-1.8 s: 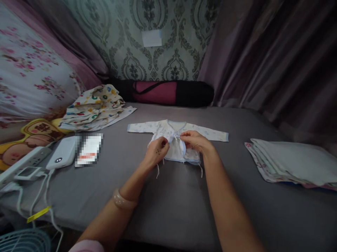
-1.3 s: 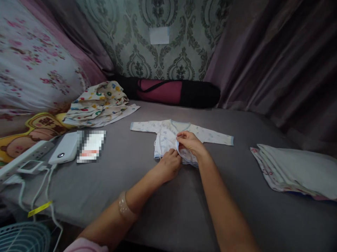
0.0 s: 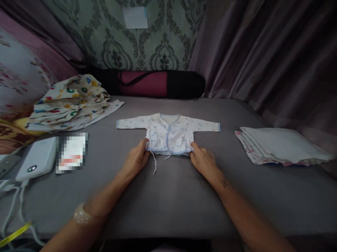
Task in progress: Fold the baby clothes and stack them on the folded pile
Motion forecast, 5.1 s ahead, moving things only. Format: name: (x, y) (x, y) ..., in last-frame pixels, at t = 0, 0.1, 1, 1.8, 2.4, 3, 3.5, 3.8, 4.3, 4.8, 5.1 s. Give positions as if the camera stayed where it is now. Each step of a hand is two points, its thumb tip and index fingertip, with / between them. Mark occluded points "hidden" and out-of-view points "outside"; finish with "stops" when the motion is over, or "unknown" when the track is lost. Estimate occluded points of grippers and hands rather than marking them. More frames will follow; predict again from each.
left hand: (148, 151)/(149, 141) (145, 152)/(147, 142) (155, 147)/(159, 140) (165, 126)/(169, 124) (169, 130)/(167, 130) (169, 127)/(171, 131) unknown
right hand: (193, 153)/(192, 148) (195, 154)/(194, 148) (186, 148)/(183, 138) (172, 125)/(171, 128) (174, 129)/(173, 131) (173, 124)/(172, 127) (172, 128)/(168, 128) (174, 126)/(171, 126) (176, 122)/(172, 122) (175, 120)/(172, 120) (181, 123)/(176, 119)

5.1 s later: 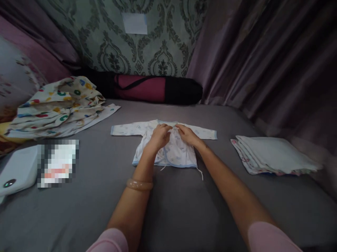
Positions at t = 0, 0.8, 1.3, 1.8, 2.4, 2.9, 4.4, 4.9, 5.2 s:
left hand: (169, 134)/(173, 129) (179, 131)/(183, 130) (180, 134)/(183, 130) (175, 146)/(175, 138) (166, 136)/(166, 135) (143, 136)/(139, 139) (141, 155)/(136, 156) (123, 154)/(124, 153) (115, 149)/(114, 149)
right hand: (178, 130)/(174, 125) (170, 152)/(169, 140) (162, 188)/(158, 169) (179, 148)/(179, 138) (183, 196)/(175, 181) (155, 160)/(153, 159) (144, 150)/(145, 141) (141, 153)/(142, 141) (135, 163)/(139, 149)

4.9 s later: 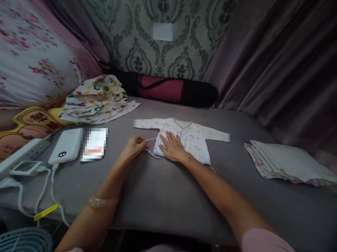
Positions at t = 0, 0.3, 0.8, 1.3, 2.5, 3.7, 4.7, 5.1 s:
left hand: (146, 144)/(146, 143) (141, 138)/(139, 139) (139, 134)/(137, 133) (176, 137)/(175, 135) (206, 136)/(200, 127) (202, 134)/(200, 124) (140, 120)/(135, 120) (137, 122)/(131, 123)
right hand: (160, 146)/(160, 135) (156, 153)/(158, 142) (166, 190)/(161, 180) (202, 159)/(197, 157) (227, 132)/(225, 133) (210, 118)/(209, 120) (190, 128)/(193, 123) (184, 126)/(186, 121)

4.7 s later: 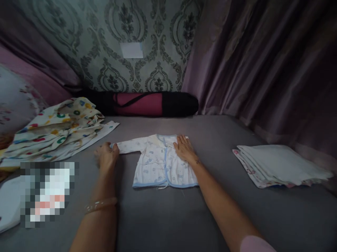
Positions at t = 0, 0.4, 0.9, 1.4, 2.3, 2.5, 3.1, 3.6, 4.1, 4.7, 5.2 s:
left hand: (115, 145)/(111, 145) (113, 147)/(107, 149) (113, 147)/(113, 147) (112, 138)/(109, 138) (135, 126)/(135, 126) (153, 121)/(154, 123) (153, 143)/(155, 140) (145, 138)/(147, 138) stops
right hand: (175, 143)/(178, 137) (167, 142)/(170, 135) (155, 141)/(157, 135) (142, 145)/(146, 136) (179, 150)/(178, 144) (178, 151)/(178, 144) (177, 150)/(177, 142) (173, 140)/(173, 141) (168, 142)/(170, 139) (167, 141)/(167, 141) (169, 135)/(169, 135)

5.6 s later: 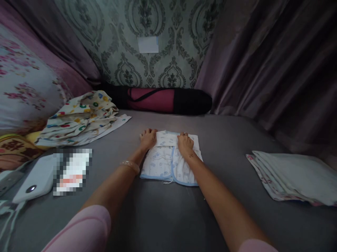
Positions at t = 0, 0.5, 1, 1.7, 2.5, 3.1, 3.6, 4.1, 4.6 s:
white baby shirt with blue trim: (172, 157) (173, 158) (173, 158) (174, 160) (174, 162) (174, 160) (175, 160) (174, 160) (177, 187)
left hand: (156, 134)/(157, 132) (167, 147)/(169, 139) (166, 156)/(168, 145) (162, 178)/(165, 163) (149, 185)/(153, 181) (148, 174)/(151, 173) (153, 170)/(156, 166) (143, 178)/(157, 175) (127, 217)/(155, 213)
right hand: (180, 136)/(180, 136) (177, 148)/(174, 140) (180, 156)/(176, 144) (192, 172)/(187, 162) (207, 184)/(200, 181) (208, 185)/(196, 180) (206, 184)/(194, 177) (209, 184)/(190, 178) (226, 228)/(199, 220)

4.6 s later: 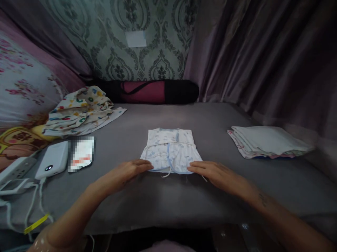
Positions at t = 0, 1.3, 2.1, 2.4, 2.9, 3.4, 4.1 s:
white baby shirt with blue trim: (171, 151) (172, 138) stops
left hand: (134, 174)/(156, 168) (154, 127)/(153, 123) (169, 140)/(168, 132) (169, 140)/(166, 131) (168, 139)/(165, 132) (167, 139)/(163, 130) (158, 136)/(157, 131)
right hand: (207, 174)/(188, 170) (193, 129)/(189, 127) (170, 141)/(168, 132) (170, 141)/(169, 132) (175, 138)/(175, 130) (175, 139)/(177, 131) (182, 128)/(179, 128)

